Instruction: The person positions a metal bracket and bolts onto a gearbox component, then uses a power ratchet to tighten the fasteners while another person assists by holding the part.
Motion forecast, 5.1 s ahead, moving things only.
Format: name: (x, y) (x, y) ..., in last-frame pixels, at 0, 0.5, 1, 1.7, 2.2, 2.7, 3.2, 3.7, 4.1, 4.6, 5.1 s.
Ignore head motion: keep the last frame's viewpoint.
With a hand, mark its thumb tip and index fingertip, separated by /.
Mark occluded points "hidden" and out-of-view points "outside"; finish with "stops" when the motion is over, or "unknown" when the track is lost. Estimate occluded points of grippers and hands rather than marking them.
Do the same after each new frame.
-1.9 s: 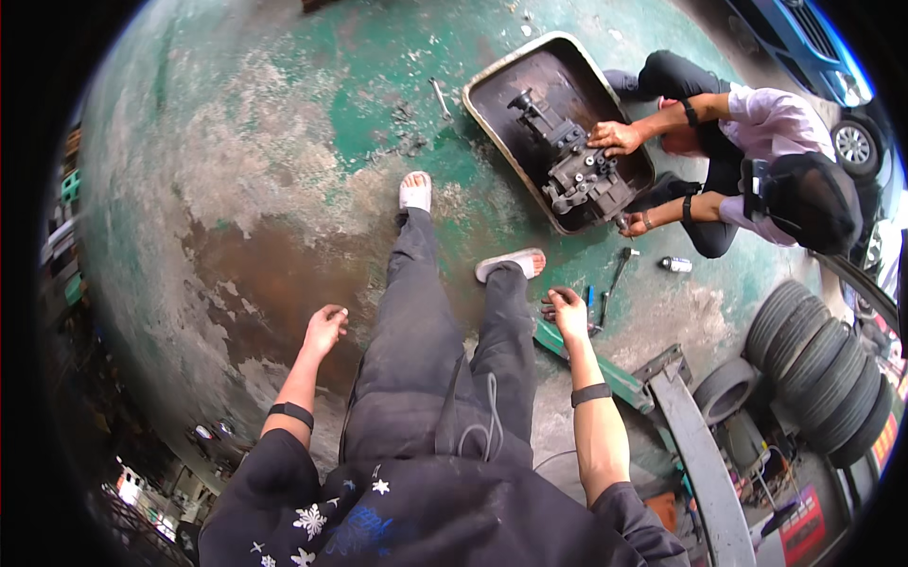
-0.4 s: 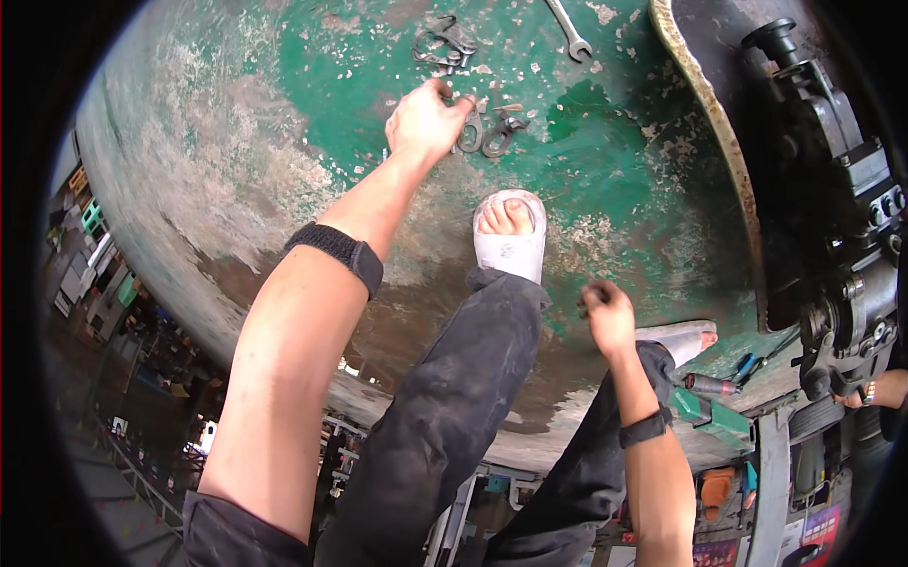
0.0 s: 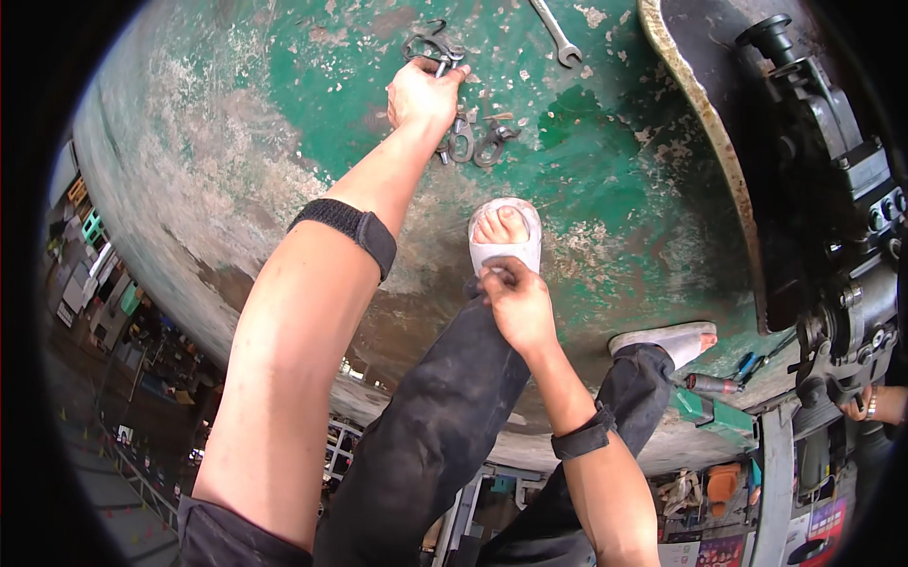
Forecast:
small silver clamp bracket: (430, 52) (420, 69) hidden hidden hidden (414, 78) hidden hidden hidden (404, 68) (404, 68)
small dark clamp bracket: (437, 34) (437, 34) hidden hidden hidden (438, 72) hidden hidden hidden (428, 62) (428, 62)
handful of small silver bolts: hidden hidden hidden hidden hidden hidden hidden hidden (432, 124) (419, 113) (394, 103)
left hand: (466, 70)/(433, 73) (439, 75)/(415, 74) (402, 83)/(382, 86) (387, 74)/(376, 76) (415, 83)/(401, 73) (423, 93)/(417, 60) (453, 77)/(446, 58) (486, 89)/(489, 72) (515, 54)/(513, 57) (432, 121)/(399, 107) (396, 108)/(383, 113)
right hand: (483, 273)/(484, 270) (599, 253)/(604, 241) (611, 271)/(602, 251) (636, 260)/(615, 246) (660, 237)/(647, 225) (644, 231)/(637, 225) (638, 212)/(630, 205) stops

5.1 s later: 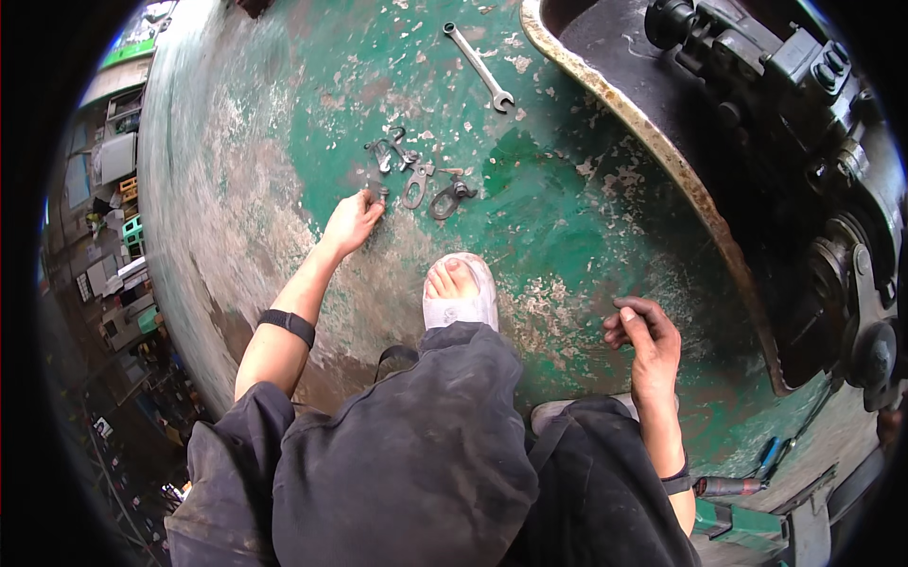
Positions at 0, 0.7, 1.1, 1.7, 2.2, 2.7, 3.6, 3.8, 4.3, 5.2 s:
dark metal eye bracket: (450, 200) (450, 200) (450, 200) (450, 200) (450, 200) (450, 200) (470, 215) (466, 206) (477, 218) (786, 502)
silver metal eye bracket: (417, 186) (417, 186) (417, 186) (417, 186) (417, 186) (417, 186) (425, 208) (417, 233) hidden hidden
flange bolt with orange thread band: (464, 191) (464, 191) (464, 191) (464, 191) (464, 191) (464, 191) hidden hidden hidden (793, 469)
handful of small silver bolts: (377, 196) (506, 273) (647, 368) (555, 334) (365, 190) (344, 176) stops
left hand: (381, 202)/(371, 207) (430, 268)/(420, 252) (598, 382)/(618, 356) (544, 341)/(544, 314) (371, 200)/(365, 183) (434, 195)/(421, 176) (443, 217)/(436, 211) (425, 233)/(420, 222) (366, 194)/(357, 182) (736, 452)/(799, 433)
right hand: (623, 309)/(614, 301) (570, 338)/(575, 291) (645, 401)/(656, 365) (630, 374)/(602, 370) (683, 330)/(667, 327) (663, 303)/(654, 301) (495, 225)/(486, 208) (496, 224)/(488, 198) (504, 229)/(495, 212) (777, 502)/(799, 452)

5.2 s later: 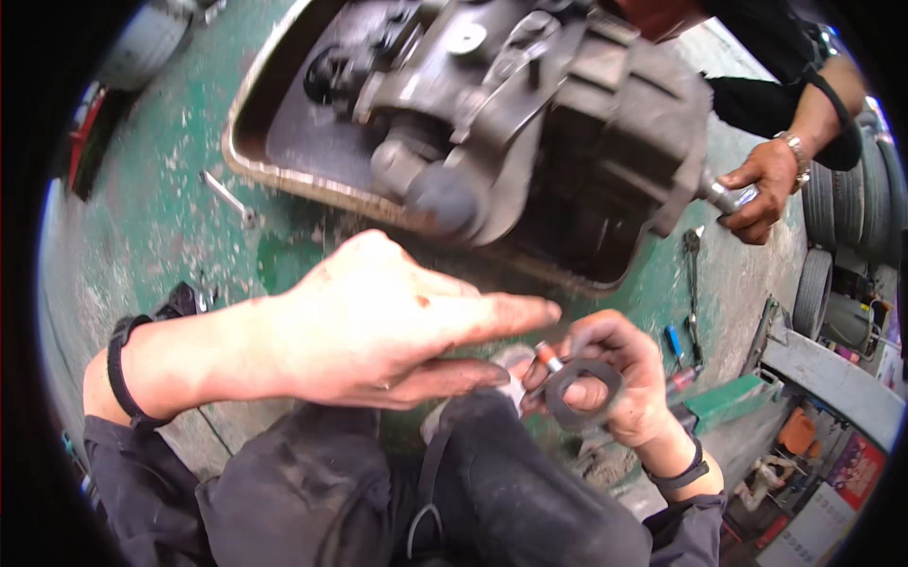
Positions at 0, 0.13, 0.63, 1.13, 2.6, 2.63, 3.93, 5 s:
dark metal eye bracket: (579, 390) (567, 313) (607, 304) (523, 430) (593, 51) (594, 55) (578, 61) (560, 68)
silver metal eye bracket: hidden hidden (446, 393) hidden (375, 59) (381, 60) hidden hidden
flange bolt with orange thread band: (549, 357) (571, 338) (569, 321) hidden (601, 72) (602, 75) (600, 79) (577, 81)
left hand: (468, 377)/(526, 324) (540, 367)/(573, 298) (393, 181)/(498, 275) (518, 390)/(535, 358) (536, 36)/(488, 10) (534, 37)/(486, 11) (545, 25)/(494, 6) (595, 66)/(517, 51)
right hand: (571, 395)/(561, 337) (589, 356)/(558, 305) (606, 351)/(560, 289) (548, 432)/(544, 372) (608, 66)/(588, 61) (613, 67)/(593, 63) (628, 92)/(623, 69) (605, 111)/(607, 75)

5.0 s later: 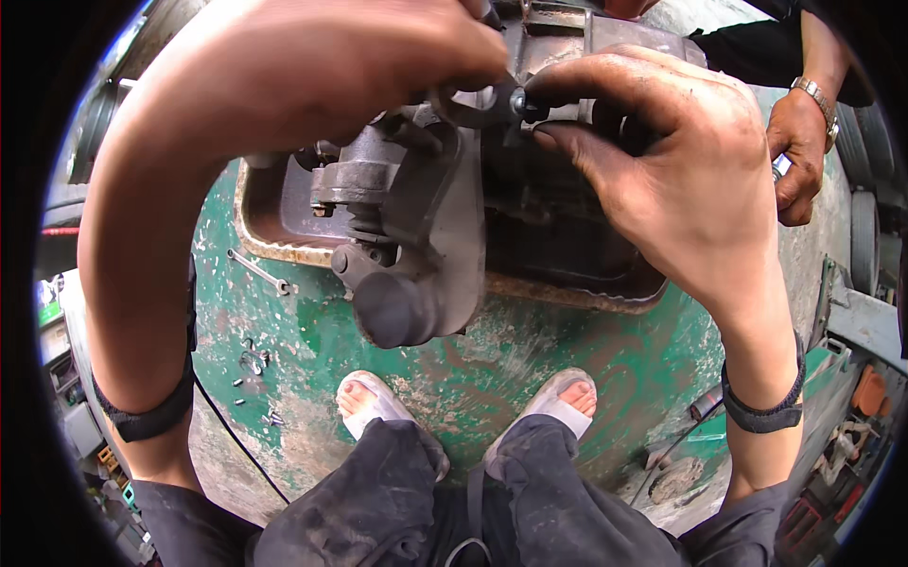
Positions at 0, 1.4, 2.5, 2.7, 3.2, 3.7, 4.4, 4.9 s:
dark metal eye bracket: (482, 102) (516, 130) (456, 125) (469, 126) (460, 93) (467, 106) (613, 7) (490, 100)
silver metal eye bracket: hidden hidden (254, 139) (269, 154) (260, 148) (251, 142) hidden hidden
flange bolt with orange thread band: (522, 102) (544, 118) (608, 133) (604, 126) (598, 128) (595, 132) (749, 107) (689, 161)
left hand: (531, 79)/(446, 90) (489, 75)/(440, 70) (430, 72)/(409, 56) (442, 74)/(412, 58) (427, 18)/(395, 15) (420, 41)/(392, 38) outside (506, 49)/(431, 22)
right hand: (572, 125)/(556, 82) (580, 134)/(571, 89) (631, 176)/(658, 122) (631, 168)/(656, 114) (626, 171)/(652, 111) (621, 173)/(649, 115) (809, 153)/(731, 79) (737, 169)/(679, 133)

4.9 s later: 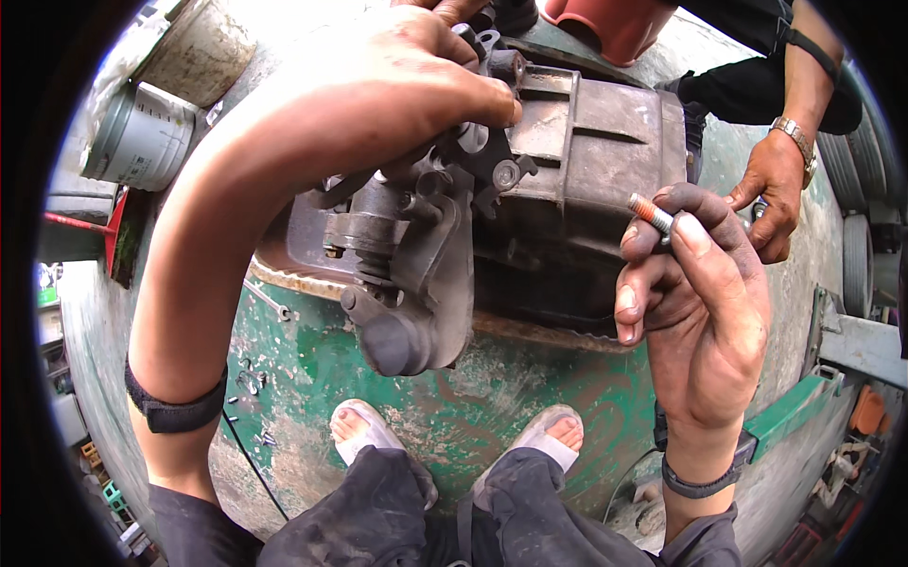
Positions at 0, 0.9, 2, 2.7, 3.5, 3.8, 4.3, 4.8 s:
dark metal eye bracket: (485, 159) (497, 166) (470, 145) (462, 166) (449, 178) (453, 184) (429, 193) (431, 187)
flange bolt with orange thread band: (655, 215) (639, 242) (637, 241) (626, 246) (622, 253) (619, 254) (595, 301) (574, 292)
left hand: (501, 114)/(437, 81) (503, 100)/(453, 64) (485, 114)/(418, 83) (465, 141)/(389, 116) (445, 167)/(379, 133) (438, 176)/(371, 145) (412, 167)/(355, 139) (405, 158)/(370, 135)
right hand: (698, 220)/(649, 190) (672, 243)/(634, 214) (672, 238)/(632, 217) (652, 253)/(625, 221) (632, 268)/(624, 224) (633, 270)/(625, 226) (604, 322)/(607, 277) (577, 320)/(587, 277)

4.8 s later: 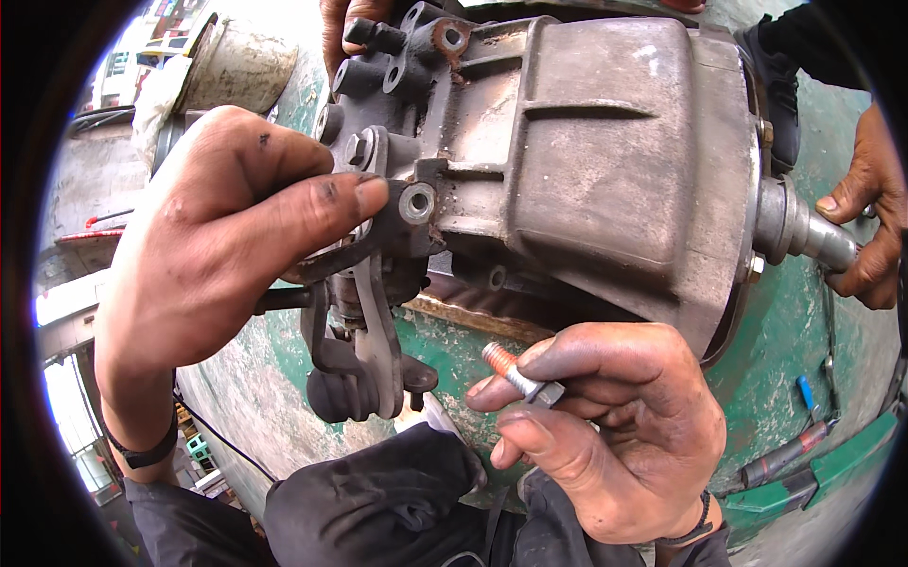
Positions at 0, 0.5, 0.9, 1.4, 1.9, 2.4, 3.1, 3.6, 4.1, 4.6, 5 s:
dark metal eye bracket: (377, 227) (393, 229) (383, 230) (402, 231) (419, 229) (426, 209) (414, 213) (405, 224) (399, 179) (380, 183) (359, 164)
flange bolt with orange thread band: (521, 376) (508, 384) (552, 369) (457, 203) (451, 214) (452, 209) (454, 200) (439, 199) (446, 184) (450, 173) (460, 151)
left hand: (333, 207)/(298, 189) (364, 235)/(306, 208) (350, 227)/(298, 210) (413, 199)/(343, 179) (402, 212)/(338, 233) (382, 205)/(329, 193) (381, 197)/(323, 182) (421, 187)/(362, 202) (344, 202)/(318, 132) (337, 181)/(337, 147) (351, 186)/(325, 196)
right hand: (507, 419)/(556, 350) (496, 423)/(543, 354) (548, 388)/(632, 292) (519, 216)/(464, 166) (521, 229)/(481, 207) (498, 237)/(478, 188) (493, 222)/(460, 168) (482, 208)/(448, 166) (486, 203)/(454, 152) (488, 181)/(476, 152) (504, 142)/(470, 115)

